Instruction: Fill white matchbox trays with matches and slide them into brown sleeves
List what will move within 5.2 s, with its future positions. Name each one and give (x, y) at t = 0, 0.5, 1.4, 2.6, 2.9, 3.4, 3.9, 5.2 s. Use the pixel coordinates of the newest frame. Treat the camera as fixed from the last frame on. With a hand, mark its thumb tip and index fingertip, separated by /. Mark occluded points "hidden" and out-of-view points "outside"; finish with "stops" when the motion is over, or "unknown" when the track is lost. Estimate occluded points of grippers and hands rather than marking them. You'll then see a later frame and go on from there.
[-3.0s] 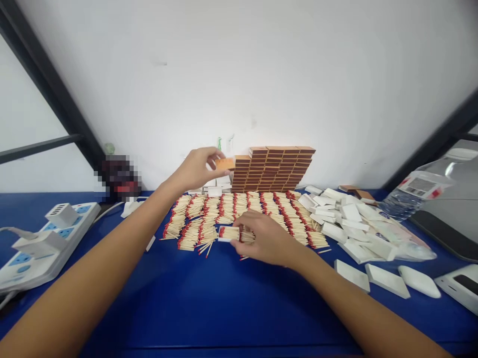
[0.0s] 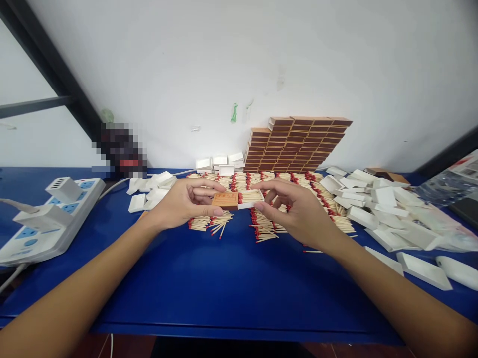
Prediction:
brown matchbox sleeve: (226, 201) (229, 200) (232, 193) (148, 218) stops
white matchbox tray: hidden hidden hidden hidden (141, 186) (212, 198) (216, 217) (225, 236)
red-tipped match: hidden hidden hidden hidden hidden (219, 234) (229, 220) (229, 243)
left hand: (223, 214)/(224, 192) (225, 213)/(226, 191) (234, 202)/(225, 175) (158, 195)/(155, 195) (163, 186)/(158, 188) (214, 206)/(215, 189) (219, 225)/(223, 205) (227, 245)/(233, 227)
right hand: (254, 201)/(253, 192) (254, 204)/(249, 182) (245, 226)/(244, 178) (254, 210)/(244, 209) (245, 218)/(241, 218) (223, 229)/(224, 231) (235, 218)/(238, 222) (267, 242)/(271, 245)

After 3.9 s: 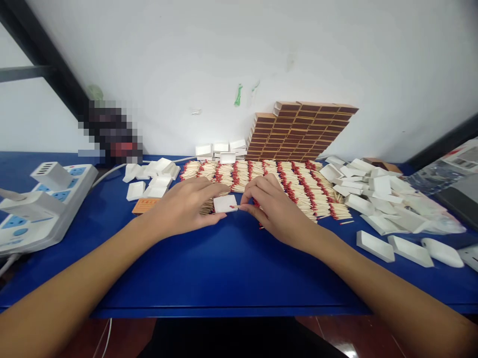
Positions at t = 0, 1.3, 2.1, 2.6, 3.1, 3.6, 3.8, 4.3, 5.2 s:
white matchbox tray: (225, 204) (235, 222) stops
red-tipped match: (235, 207) (235, 230) (235, 230) (235, 230) hidden hidden hidden hidden hidden
red-tipped match: hidden (267, 228) (265, 230) (266, 230) (239, 224) hidden hidden hidden hidden
red-tipped match: hidden hidden hidden hidden hidden hidden (267, 224) (267, 227) (241, 224)
left hand: (225, 213)/(228, 192) (233, 232)/(239, 214) (233, 232)/(243, 207) (233, 231)/(243, 207) (240, 236)/(248, 205) (233, 231)/(244, 203) (232, 228)/(243, 201) (233, 230)/(244, 201) (238, 235)/(249, 203)
right hand: (242, 205)/(244, 209) (272, 228)/(275, 231) (268, 229)/(274, 232) (270, 230)/(275, 233) (244, 226)/(248, 227) (272, 222)/(274, 226) (272, 224)/(272, 226) (274, 228)/(278, 231) (253, 221)/(254, 224)

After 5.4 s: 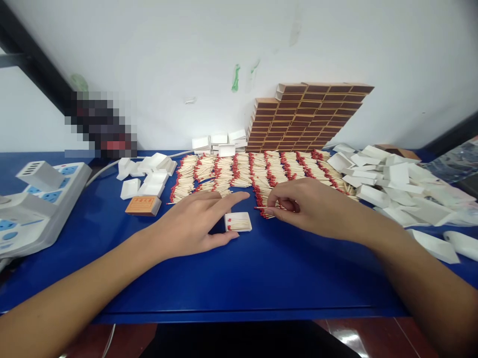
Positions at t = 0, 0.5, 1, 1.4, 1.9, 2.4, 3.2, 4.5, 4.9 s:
red-tipped match: hidden (271, 221) (240, 225) hidden hidden hidden hidden hidden hidden
red-tipped match: hidden hidden hidden (275, 222) (271, 220) (268, 218) (263, 217) hidden hidden
right hand: (270, 210)/(275, 216) (276, 220)/(278, 223) (241, 225)/(249, 229) (269, 214)/(285, 218) (281, 219)/(288, 224) (277, 219)/(277, 221) (270, 218)/(274, 222) (269, 219)/(272, 223) (267, 211)/(252, 210)

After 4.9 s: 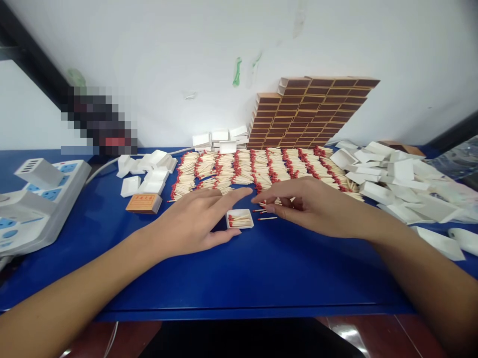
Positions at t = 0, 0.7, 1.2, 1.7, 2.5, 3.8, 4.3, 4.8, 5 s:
red-tipped match: hidden hidden hidden hidden hidden (260, 216) (244, 218) hidden hidden
right hand: (270, 208)/(255, 207) (265, 209)/(267, 213) (272, 217)/(272, 218) (258, 215)/(263, 217) (267, 211)/(269, 214) (267, 214)/(274, 218) (254, 218)/(254, 220) (267, 203)/(267, 206) (279, 209)/(281, 212)

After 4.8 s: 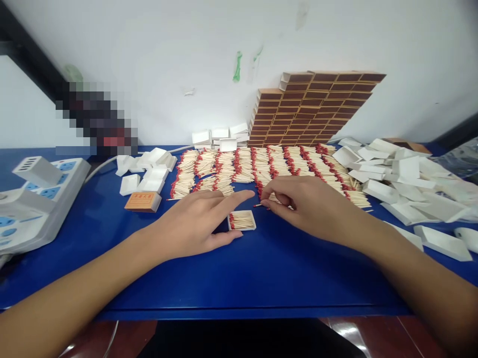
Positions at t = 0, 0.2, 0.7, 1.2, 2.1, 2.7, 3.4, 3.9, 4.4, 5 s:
red-tipped match: hidden (271, 207) (262, 213) (261, 213) (251, 220) stops
right hand: (267, 201)/(267, 204) (279, 207)/(281, 210) (267, 212)/(273, 214) (264, 212)/(276, 216) (253, 212)/(257, 214) (274, 207)/(282, 211) (269, 207)/(278, 213) (275, 206)/(277, 208) (274, 209)/(279, 214) (270, 209)/(281, 215)

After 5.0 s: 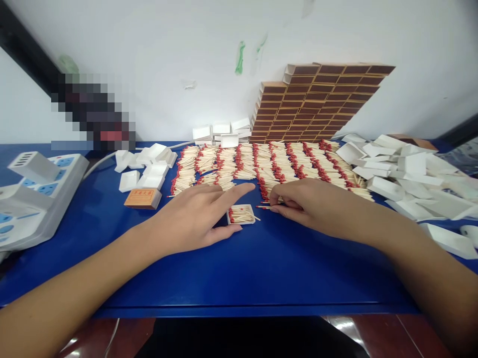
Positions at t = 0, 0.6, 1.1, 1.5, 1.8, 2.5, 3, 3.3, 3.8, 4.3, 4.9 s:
left hand: (236, 222)/(251, 189) (244, 232)/(256, 194) (244, 231)/(256, 191) (241, 229)/(255, 192) stops
right hand: (274, 207)/(285, 214) (260, 217)/(263, 218) (262, 227)/(277, 224) (265, 221)/(274, 227) (262, 218)/(262, 222) (263, 210)/(256, 214) (277, 204)/(280, 209) (278, 207)/(282, 212) (272, 209)/(276, 214) (271, 209)/(275, 214) (266, 198)/(272, 199)

